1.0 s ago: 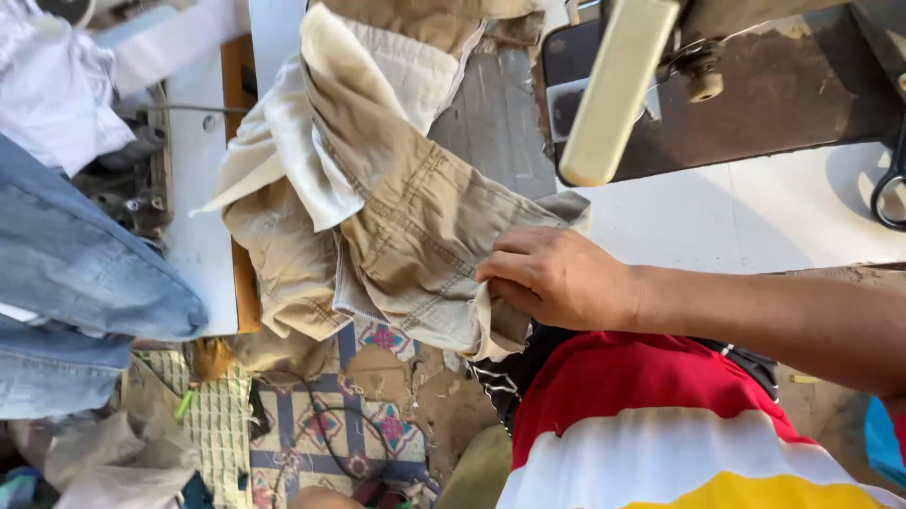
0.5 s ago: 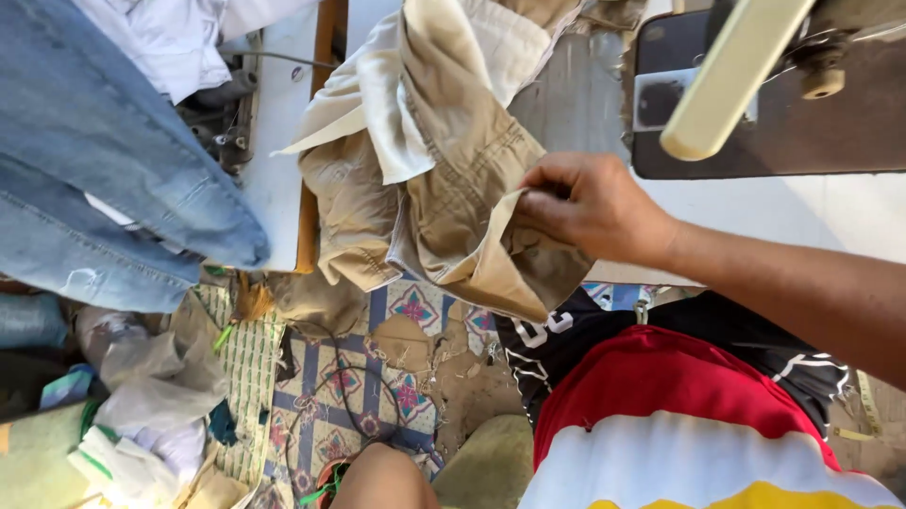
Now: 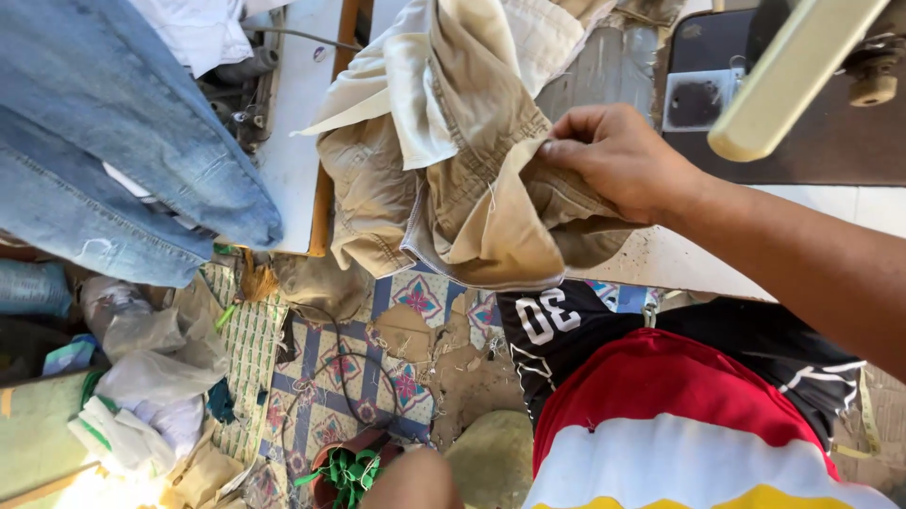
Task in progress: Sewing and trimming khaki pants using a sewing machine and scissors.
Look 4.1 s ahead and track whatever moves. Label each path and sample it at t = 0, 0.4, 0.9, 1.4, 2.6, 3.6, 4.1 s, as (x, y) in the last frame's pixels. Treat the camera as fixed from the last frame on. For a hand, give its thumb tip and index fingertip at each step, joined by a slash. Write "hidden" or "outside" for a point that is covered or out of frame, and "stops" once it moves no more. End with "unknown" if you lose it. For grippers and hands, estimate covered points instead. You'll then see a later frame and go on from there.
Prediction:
khaki pants: (464, 134) (454, 131) (456, 141) (433, 171) (435, 145) (468, 145) (420, 81)
left hand: outside/(506, 452) (442, 254)/(427, 225) (406, 302)/(390, 264) (471, 315)/(458, 300) (492, 303)/(508, 306) (538, 314)/(535, 304) unknown
right hand: (535, 156)/(533, 156) (508, 94)/(519, 94) (602, 161)/(587, 163) (498, 289)/(481, 275) (576, 266)/(556, 287) (542, 319)/(541, 309) (480, 112)/(479, 104)

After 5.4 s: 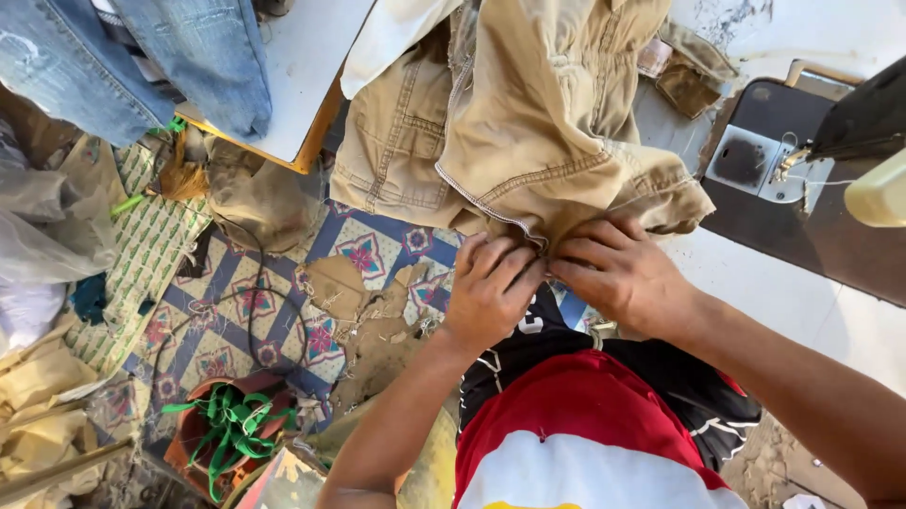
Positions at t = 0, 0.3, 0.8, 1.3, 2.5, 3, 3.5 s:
khaki pants: (527, 102) (517, 116) (521, 106) outside (530, 83) (527, 90) (529, 97)
left hand: (547, 265)/(546, 259) (549, 271)/(544, 264) (552, 265)/(540, 252) outside (546, 241)/(559, 235) (556, 234)/(560, 227) (557, 223)/(544, 226)
right hand: (560, 272)/(550, 265) (572, 269)/(571, 276) (575, 249)/(572, 250) (680, 72)/(676, 89) (584, 228)/(581, 221) (587, 236)/(576, 223) (581, 224)/(590, 219)

